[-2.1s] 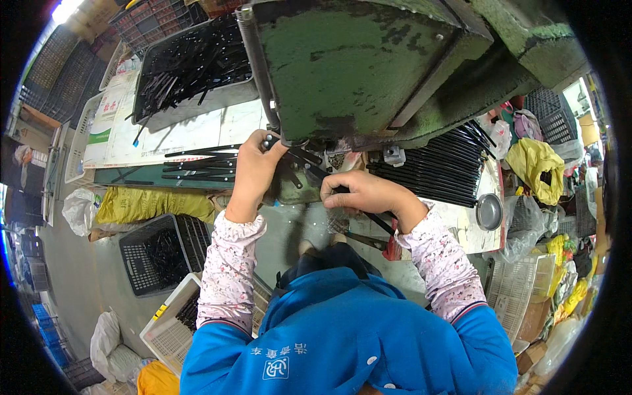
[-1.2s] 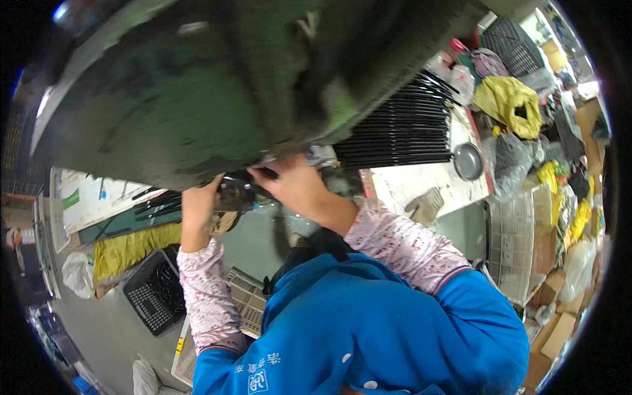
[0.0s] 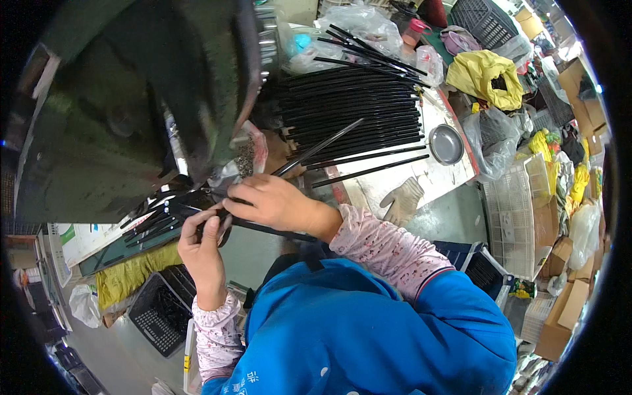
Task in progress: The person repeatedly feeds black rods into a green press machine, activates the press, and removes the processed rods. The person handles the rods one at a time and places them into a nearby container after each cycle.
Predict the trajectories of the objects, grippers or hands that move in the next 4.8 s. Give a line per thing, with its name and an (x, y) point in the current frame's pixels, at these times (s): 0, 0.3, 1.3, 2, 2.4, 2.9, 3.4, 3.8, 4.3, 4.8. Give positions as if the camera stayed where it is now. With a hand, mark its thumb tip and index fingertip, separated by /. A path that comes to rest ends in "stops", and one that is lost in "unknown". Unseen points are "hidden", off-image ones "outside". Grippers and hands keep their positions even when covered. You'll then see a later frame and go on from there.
black hinged metal linkage: (237, 219) (222, 217) (214, 213) (221, 210) (187, 216) (163, 217) (164, 218) (169, 217) (161, 222) (163, 221)
black metal rod: (291, 164) (263, 179) (251, 181) (271, 192) (189, 213) (182, 212) (181, 208) (180, 208) (169, 200) (166, 201)
left hand: (213, 218)/(211, 211) (163, 229)/(169, 229) (230, 232)/(236, 231) (260, 203)/(273, 194) (189, 215)/(202, 211) (159, 217)/(167, 211) (156, 216)/(166, 213) (159, 214)/(170, 208) (158, 216)/(170, 217) (160, 217)/(169, 209)
right hand: (256, 206)/(241, 198) (233, 210)/(225, 198) (241, 198)/(228, 192) (262, 196)/(254, 188) (254, 169)/(254, 160) (265, 156)/(262, 140) (265, 148)/(258, 140) (219, 186)/(211, 178) (245, 176)/(225, 177) (245, 186)/(230, 177)

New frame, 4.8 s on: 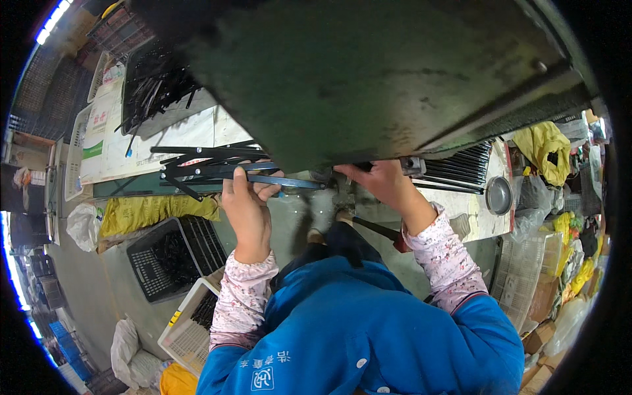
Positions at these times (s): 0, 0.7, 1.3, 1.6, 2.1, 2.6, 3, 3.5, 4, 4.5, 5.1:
black hinged metal linkage: (242, 174) (232, 170) (249, 175) (255, 176) (254, 175) (262, 176) (253, 174) (253, 174) (258, 174) (263, 216) (289, 175)
black metal rod: hidden hidden hidden hidden hidden (436, 186) (419, 187) (283, 199) (267, 185) (275, 215) (284, 163)
left hand: (237, 168)/(248, 163) (289, 160)/(281, 144) (292, 165)/(290, 155) (290, 167)/(290, 159) (290, 167)/(291, 160) (282, 166)/(289, 166) (336, 217)/(334, 214) (265, 188)/(268, 179) (297, 179)/(314, 201) (269, 199)/(280, 211) (282, 142)/(281, 136)
right hand: (344, 169)/(334, 155) (349, 144)/(352, 130) (353, 146)/(350, 138) (347, 145)/(345, 135) (343, 153)/(341, 145) (334, 158)/(332, 165) (370, 193)/(371, 184) (356, 179)/(359, 162) (340, 157)/(337, 135) (347, 143)/(346, 132) (351, 147)/(349, 132)

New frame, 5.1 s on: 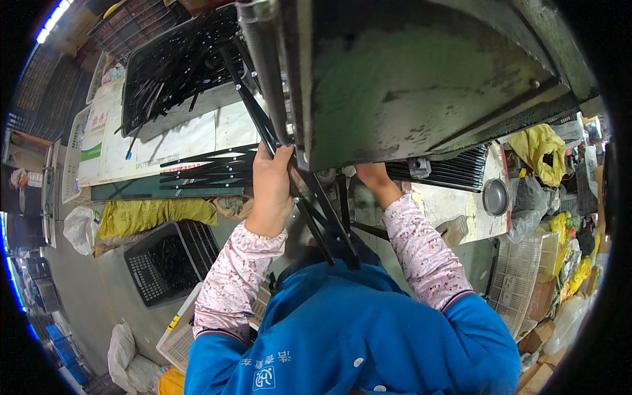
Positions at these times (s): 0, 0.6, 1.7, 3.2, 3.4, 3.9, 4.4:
black hinged metal linkage: (294, 178) (301, 194) (284, 178) (220, 167) (225, 169) hidden hidden
black metal rod: (294, 166) (311, 184) (281, 191) hidden hidden hidden hidden
left hand: (288, 145)/(287, 140) (274, 139)/(270, 130) (280, 165)/(272, 164) (220, 159)/(215, 174) (192, 108)/(196, 114) (218, 47)/(205, 37) (204, 81)/(195, 73)
right hand: (351, 152)/(350, 137) (356, 173)/(330, 161) (341, 178)/(334, 169) (362, 154)/(360, 143) (355, 150)/(353, 141) (368, 172)/(367, 166) (381, 181)/(374, 172)

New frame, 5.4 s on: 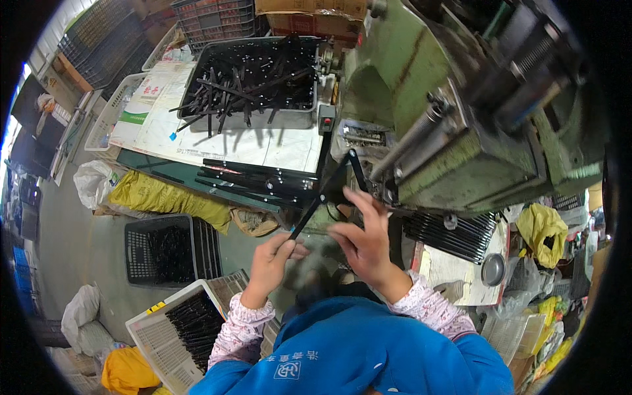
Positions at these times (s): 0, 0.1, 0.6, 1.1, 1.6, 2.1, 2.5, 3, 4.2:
black hinged metal linkage: (324, 194) (319, 207) (324, 232) (368, 210) (348, 219) (355, 236) (372, 239) (361, 229) (353, 219)
black metal rod: hidden hidden hidden hidden (457, 250) (450, 252) (478, 244) (419, 219) (372, 211)
left hand: (291, 241)/(300, 239) (287, 254)/(295, 250) (316, 220)/(315, 213) (345, 188)/(342, 184) (335, 195)/(335, 194) (317, 206)/(313, 209) (352, 225)/(350, 221) (346, 231)/(347, 229) (374, 229)/(368, 237)
right hand: (338, 234)/(336, 227) (323, 238)/(321, 230) (346, 252)/(350, 251) (383, 227)/(384, 221) (361, 196)/(358, 200) (415, 246)/(415, 240) (382, 239)/(384, 225) (381, 218)/(382, 205) (388, 208)/(390, 205)

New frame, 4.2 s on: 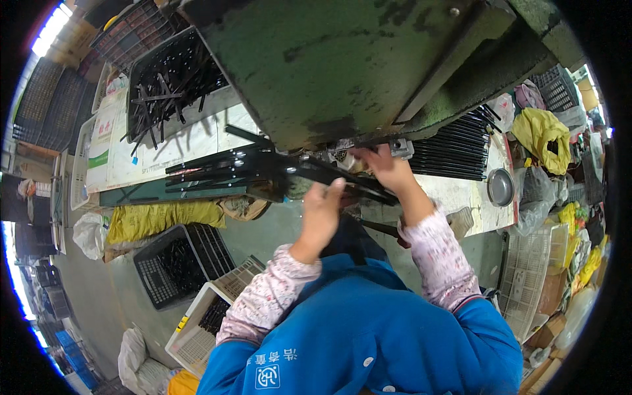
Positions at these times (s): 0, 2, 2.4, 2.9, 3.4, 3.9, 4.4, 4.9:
black hinged metal linkage: (311, 176) (249, 174) (252, 174) (236, 173) (247, 181) (247, 172) stops
black metal rod: (311, 164) (251, 149) (278, 156) (244, 139) hidden hidden hidden hidden
black metal rod: hidden hidden hidden hidden hidden (430, 181) (340, 186) (270, 175)
left hand: (340, 179)/(338, 190) (250, 170)/(257, 164) (295, 173)/(292, 161) (293, 160)/(284, 146) (288, 167)/(285, 165) (303, 185)/(312, 184) (320, 194)/(320, 188) (267, 174)/(270, 169)
right hand: (355, 151)/(358, 147) (346, 166)/(347, 156) (355, 153)/(352, 148) (347, 143)/(347, 129) (323, 167)/(317, 155) (383, 184)/(381, 174) (336, 210)/(335, 170) (345, 158)/(344, 144)

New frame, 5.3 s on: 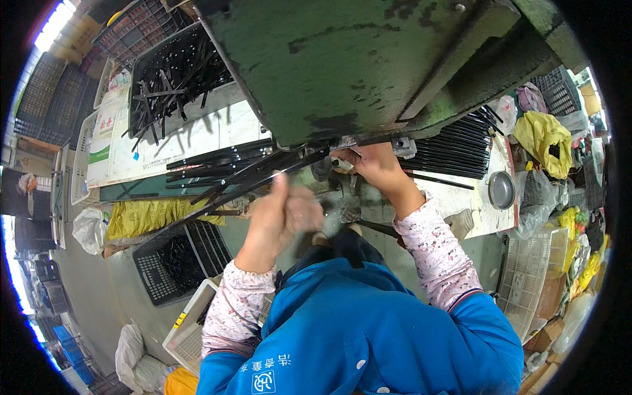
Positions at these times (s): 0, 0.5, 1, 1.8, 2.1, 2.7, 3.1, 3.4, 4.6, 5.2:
black hinged metal linkage: (252, 173) (278, 225) (239, 192) (319, 187) (319, 186) (282, 176) (274, 170) (285, 168) (225, 164) hidden
black metal rod: (252, 185) (293, 233) (239, 186) (317, 195) (317, 196) (267, 179) (260, 178) (282, 173) hidden hidden
left hand: (285, 178)/(306, 196) (285, 203)/(294, 213) (250, 201)/(256, 176) (281, 135)/(279, 125) (281, 134)/(277, 124) (271, 156)/(264, 150) (285, 172)/(274, 156) (285, 160)/(280, 151) (198, 141)/(198, 149) (146, 133)/(143, 117)
right hand: (335, 152)/(336, 141) (360, 147)/(359, 135) (353, 142)/(352, 132) (339, 169)/(338, 167) (332, 166)/(329, 150) (320, 155)/(319, 157) (342, 169)/(343, 157) (339, 167)/(342, 154) (361, 141)/(359, 133) (372, 159)/(372, 146)

